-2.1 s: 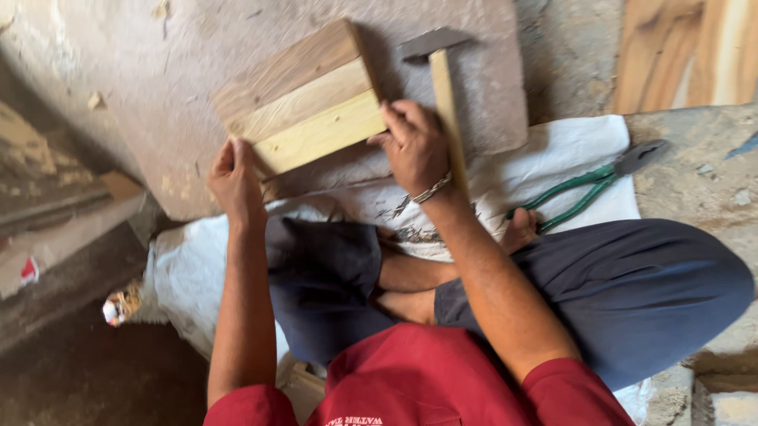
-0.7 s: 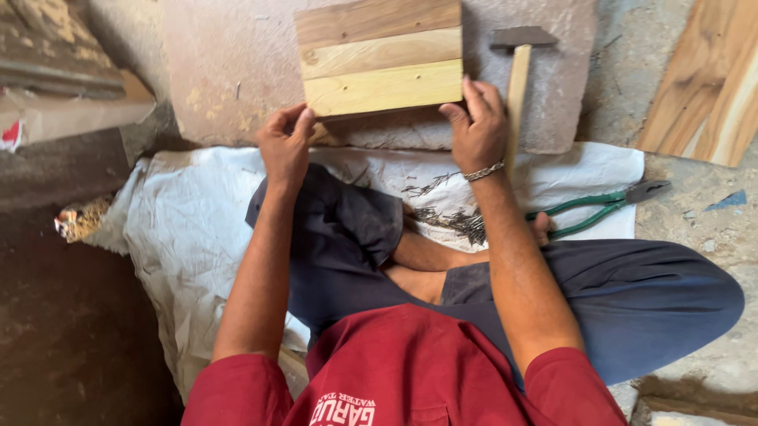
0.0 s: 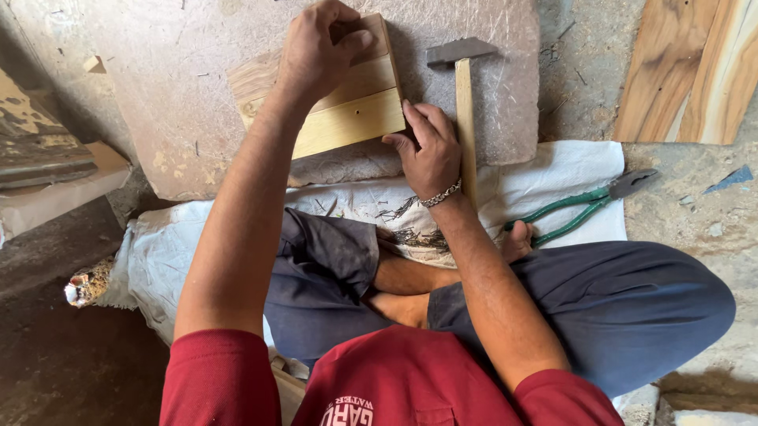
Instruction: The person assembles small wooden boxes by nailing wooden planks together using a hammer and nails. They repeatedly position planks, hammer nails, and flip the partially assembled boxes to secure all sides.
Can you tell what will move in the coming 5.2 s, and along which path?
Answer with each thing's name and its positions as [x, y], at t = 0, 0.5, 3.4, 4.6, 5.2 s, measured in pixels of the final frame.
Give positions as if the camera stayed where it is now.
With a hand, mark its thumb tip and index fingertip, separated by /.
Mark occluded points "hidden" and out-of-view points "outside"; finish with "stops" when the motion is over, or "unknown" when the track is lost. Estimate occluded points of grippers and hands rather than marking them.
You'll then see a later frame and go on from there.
small wooden box with striped plank panel: [322, 85] [318, 88] [328, 104] [289, 82] [301, 108]
right hand: [382, 135]/[407, 100] [380, 133]/[403, 100] [379, 148]/[403, 122] [380, 90]/[385, 67] [387, 102]/[371, 58]

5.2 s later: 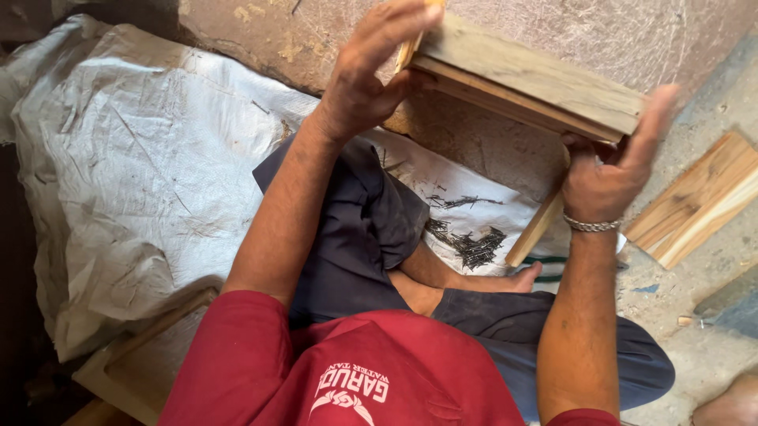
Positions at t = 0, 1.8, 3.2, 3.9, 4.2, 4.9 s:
small wooden box with striped plank panel: [527, 83] [536, 60] [506, 46] [516, 46] [526, 38] [531, 40]
right hand: [587, 128]/[656, 96] [638, 41]/[632, 40] [595, 57]/[622, 50] [554, 126]/[581, 105] [564, 121]/[586, 102] [560, 119]/[590, 102]

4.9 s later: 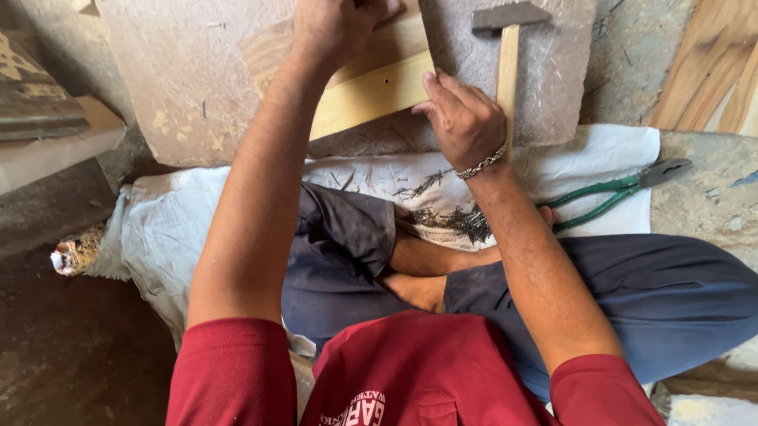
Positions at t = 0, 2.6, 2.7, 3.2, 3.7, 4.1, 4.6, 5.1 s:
small wooden box with striped plank panel: [341, 62] [328, 102] [325, 101] [318, 101] [329, 102] [334, 93] [330, 92] [349, 92]
right hand: [418, 99]/[424, 74] [308, 160]/[299, 146] [307, 159]/[299, 146] [304, 159]/[295, 145] [354, 111]/[351, 87] [400, 105]/[398, 79] [390, 107]/[391, 91] [419, 108]/[427, 84]

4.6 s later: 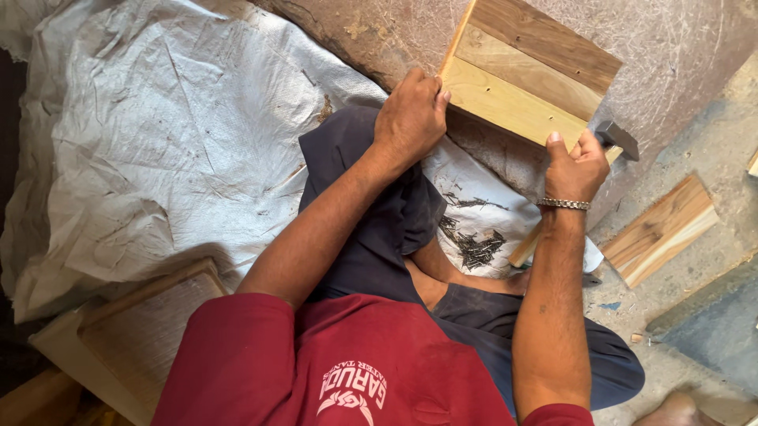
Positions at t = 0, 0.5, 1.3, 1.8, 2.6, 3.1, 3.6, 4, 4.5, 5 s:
small wooden box with striped plank panel: [529, 73] [531, 85] [565, 62] [596, 60] [562, 89] [589, 77] [601, 69] [612, 62] [626, 53] [626, 53]
left hand: [448, 93]/[439, 91] [450, 88]/[444, 86] [522, 33]/[527, 9] [654, 65]/[666, 23] [665, 77]/[650, 48] [680, 77]/[678, 29] [587, 178]/[592, 155] [496, 234]/[500, 229] [527, 233]/[525, 224] [537, 208]/[533, 204]
right hand: [554, 133]/[563, 120] [560, 148]/[576, 133] [569, 171]/[588, 158] [623, 157]/[651, 149] [589, 171]/[609, 167] [616, 163]/[633, 155] [678, 239]/[681, 231] [638, 247]/[643, 237] [640, 230]/[648, 215] [698, 240]/[708, 220]

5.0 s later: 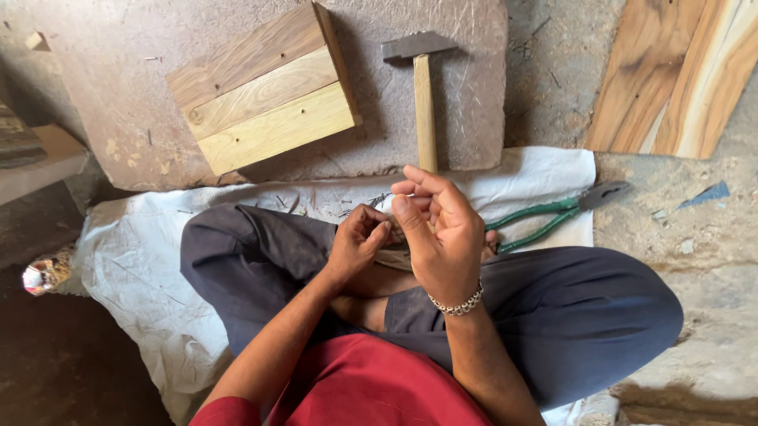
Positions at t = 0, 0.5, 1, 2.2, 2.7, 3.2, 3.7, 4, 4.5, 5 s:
small wooden box with striped plank panel: [265, 90] [265, 90] [301, 122] [331, 97] [330, 95] [330, 93] [274, 127] [277, 102] stops
left hand: [386, 223]/[383, 222] [372, 232]/[363, 212] [216, 156]/[206, 151] [224, 166]/[200, 152] [223, 167]/[197, 152] [222, 165]/[197, 150] [191, 165]/[141, 162] [386, 246]/[388, 239] [421, 252]/[417, 240] [403, 243]/[399, 240]
right hand: [399, 199]/[407, 167] [401, 185]/[411, 163] [365, 93]/[365, 77] [330, 61]/[339, 60] [331, 62]/[334, 60] [338, 61]/[343, 60] [363, 74]/[368, 64] [428, 176]/[434, 158] [499, 154]/[496, 127] [514, 151]/[502, 136]

